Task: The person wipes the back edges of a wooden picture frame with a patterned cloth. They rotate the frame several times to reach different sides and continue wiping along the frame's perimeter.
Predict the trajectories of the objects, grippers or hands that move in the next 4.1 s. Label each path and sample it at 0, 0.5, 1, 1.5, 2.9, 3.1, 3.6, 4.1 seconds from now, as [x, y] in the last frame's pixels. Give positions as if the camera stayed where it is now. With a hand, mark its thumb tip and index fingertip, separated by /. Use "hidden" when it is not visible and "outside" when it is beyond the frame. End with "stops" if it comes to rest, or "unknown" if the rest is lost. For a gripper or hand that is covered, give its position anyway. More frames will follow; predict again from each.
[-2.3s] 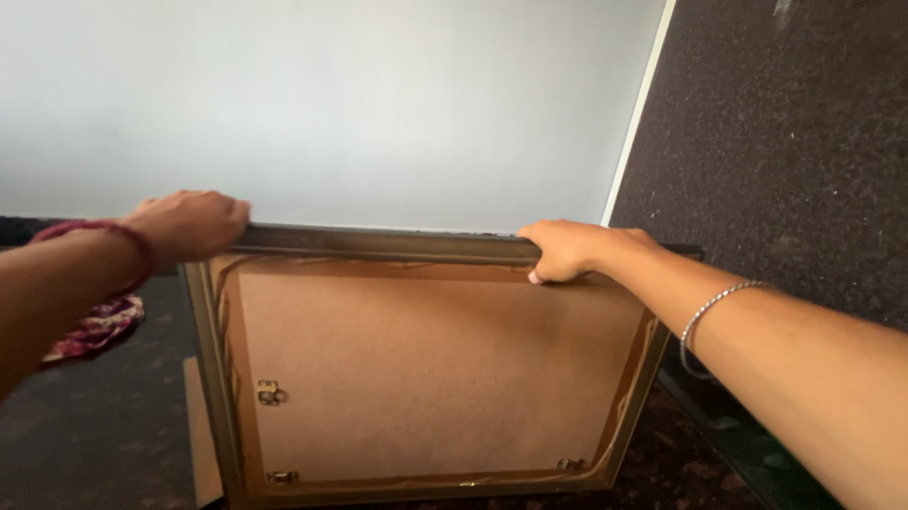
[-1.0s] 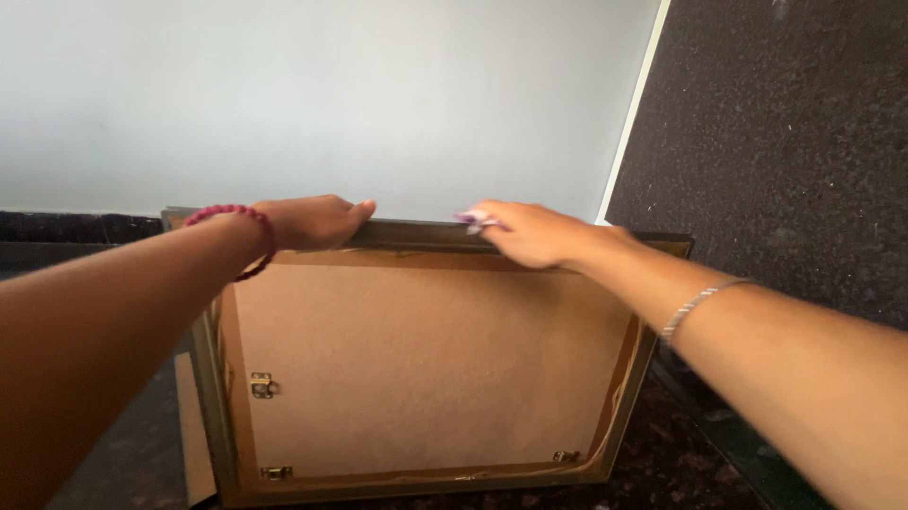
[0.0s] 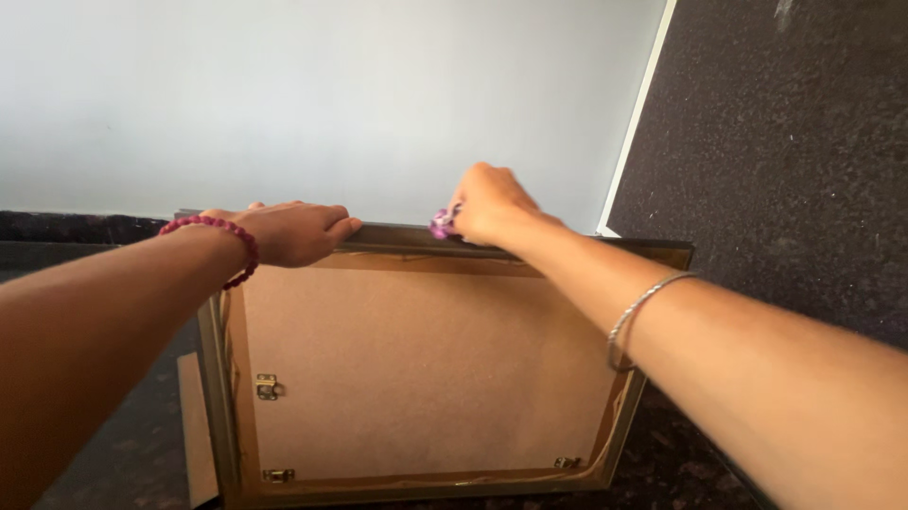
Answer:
small purple patterned cloth: [445, 224] [651, 237] [635, 230] [556, 234] [388, 222] [457, 223] [578, 230] [416, 220]
left hand: [354, 221]/[345, 230] [356, 222]/[349, 229] [356, 221]/[350, 227] [354, 224]/[349, 229] [354, 227]/[361, 229] [358, 230]/[362, 228] [353, 226]/[349, 233] [395, 280]/[388, 199]
right hand: [454, 223]/[454, 223] [649, 237]/[650, 237] [624, 230]/[638, 232] [546, 236]/[576, 242] [407, 225]/[394, 219] [474, 226]/[455, 223] [590, 236]/[578, 229] [414, 231]/[436, 194]

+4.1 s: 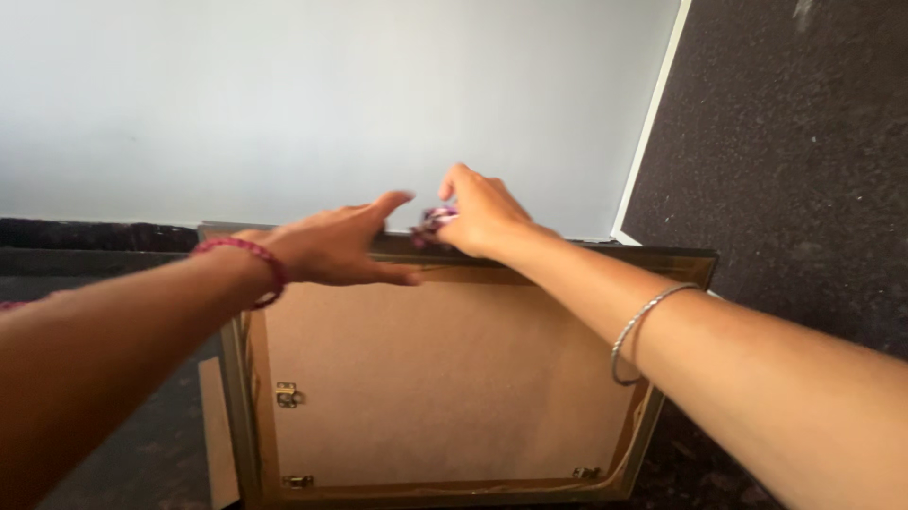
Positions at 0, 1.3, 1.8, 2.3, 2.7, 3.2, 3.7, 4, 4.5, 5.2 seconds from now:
wooden picture frame: [454, 374] [461, 369] [458, 374] [462, 377] [455, 373] [453, 372] [459, 371] [456, 374] [458, 374] [402, 270]
small purple patterned cloth: [434, 224] [291, 214] [447, 239] [396, 232] [331, 218] [341, 221] [380, 235] [205, 202] [195, 282] [44, 191]
left hand: [414, 284]/[406, 203] [306, 220]/[302, 227] [440, 247]/[443, 246] [402, 249]/[400, 244] [343, 215]/[328, 240] [345, 216]/[324, 246] [371, 251]/[398, 224] [211, 231]/[224, 202] [220, 261]/[231, 268] [119, 228]/[61, 205]
right hand: [432, 235]/[453, 198] [470, 279]/[484, 248] [469, 283]/[471, 256] [475, 284]/[471, 251] [473, 284]/[473, 254] [472, 278]/[480, 251] [475, 277]/[479, 250] [470, 274]/[468, 235] [453, 271]/[475, 248] [504, 201]/[522, 216]

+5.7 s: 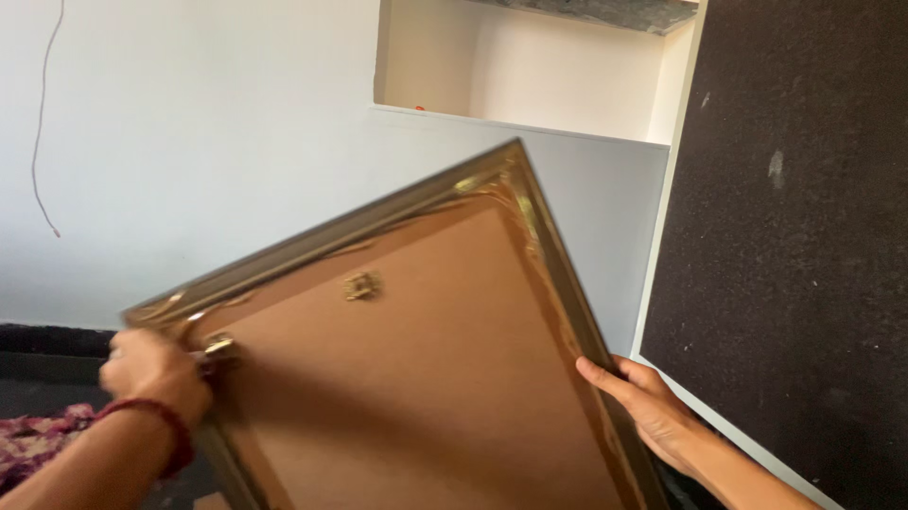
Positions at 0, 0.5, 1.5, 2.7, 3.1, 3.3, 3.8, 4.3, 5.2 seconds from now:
wooden picture frame: [411, 404] [449, 426] [448, 430] [442, 458] stops
small purple patterned cloth: [203, 366] [266, 320] [275, 333] [273, 339] [271, 343] [278, 347] [283, 347] [271, 344] [371, 282]
left hand: [126, 344]/[147, 354] [284, 253]/[259, 281] [333, 323]/[283, 307] [326, 319]/[272, 300] [319, 319]/[273, 299] [322, 315]/[266, 297] [325, 312]/[274, 297] [323, 315]/[279, 299] [351, 321]/[378, 280]
right hand: [582, 365]/[579, 379] [605, 462]/[636, 486] [454, 339]/[515, 228] [464, 335]/[496, 259] [460, 331]/[498, 258] [458, 327]/[501, 256] [463, 328]/[497, 256] stops

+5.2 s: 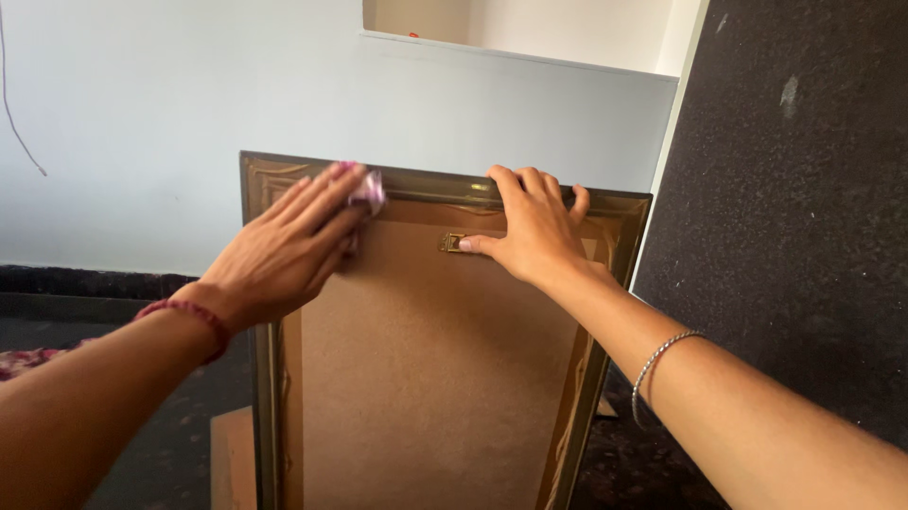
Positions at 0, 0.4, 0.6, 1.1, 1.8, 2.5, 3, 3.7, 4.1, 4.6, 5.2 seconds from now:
small purple patterned cloth: [363, 198] [355, 201] [360, 194] [428, 274] [305, 230] [415, 169] [472, 184] [602, 215] [530, 203] [441, 249] [582, 234]
left hand: [345, 239]/[371, 196] [352, 204]/[370, 182] [345, 192]/[356, 183] [387, 294]/[437, 287] [307, 243]/[324, 218] [427, 178]/[419, 152] [444, 154]/[404, 81] [392, 215]/[388, 164] stops
right hand: [462, 251]/[491, 177] [466, 252]/[493, 177] [466, 251]/[492, 177] [463, 252]/[492, 177] [461, 250]/[490, 177] [452, 237]/[475, 157] [486, 193]/[484, 174] [625, 220]/[619, 195] [545, 216]/[538, 183] [444, 227]/[427, 223] [594, 209]/[605, 213]

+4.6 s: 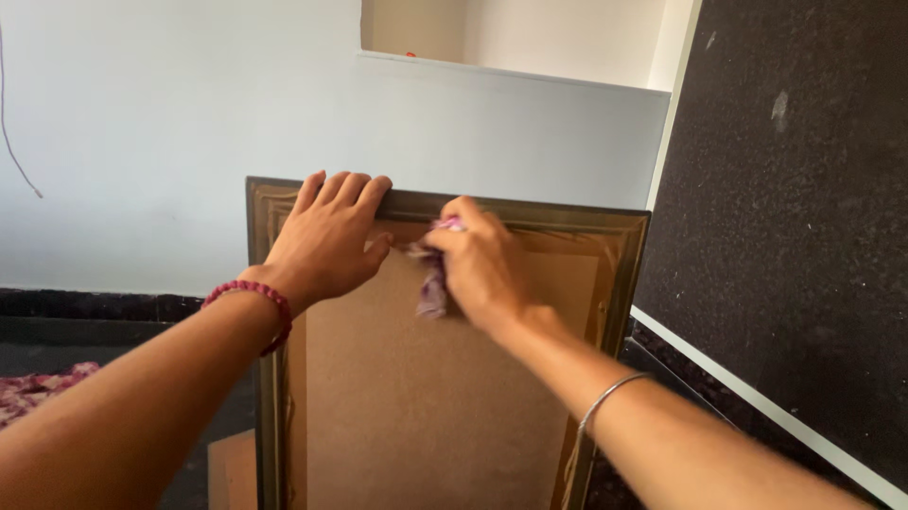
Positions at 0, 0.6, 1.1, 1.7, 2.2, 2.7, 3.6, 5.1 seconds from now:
small purple patterned cloth: [436, 266] [574, 250] [497, 225] [564, 242] [562, 234] [570, 241] [463, 213] [447, 218]
left hand: [385, 240]/[381, 183] [386, 237]/[380, 180] [396, 233]/[372, 183] [401, 224]/[374, 190] [404, 216]/[371, 184] stops
right hand: [438, 245]/[421, 241] [586, 225]/[596, 229] [504, 221]/[509, 199] [569, 232]/[566, 211] [559, 227]/[563, 208] [585, 219]/[573, 214] [475, 233]/[462, 200] [448, 233]/[445, 210]

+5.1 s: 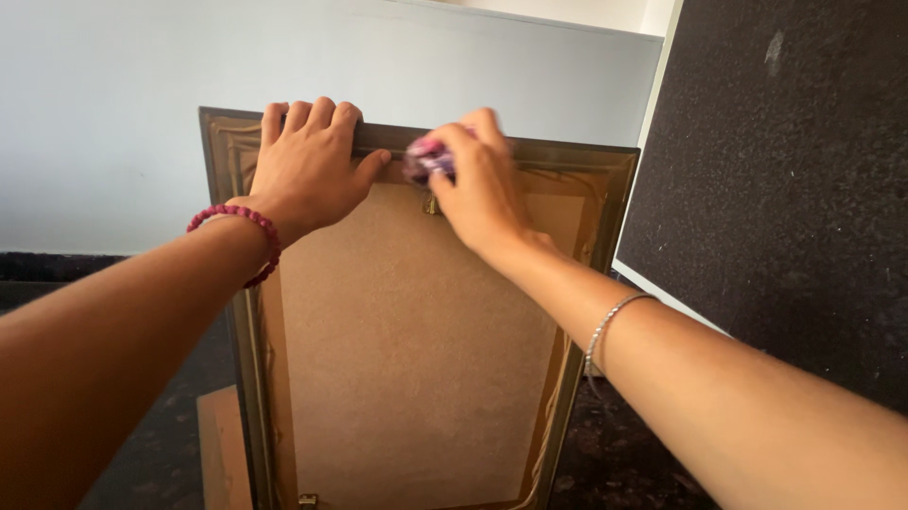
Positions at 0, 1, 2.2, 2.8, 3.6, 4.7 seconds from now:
small purple patterned cloth: [428, 157] [568, 149] [620, 157] [631, 158] [627, 139] [534, 150]
left hand: [383, 155]/[350, 116] [378, 157]/[345, 121] [374, 157]/[343, 120] [374, 155]/[343, 120] [379, 210]/[347, 126] [316, 209]/[317, 114]
right hand: [431, 173]/[426, 148] [580, 149]/[566, 138] [609, 166]/[606, 167] [636, 154]/[617, 159] [603, 135]/[605, 157] [522, 163]/[552, 135]

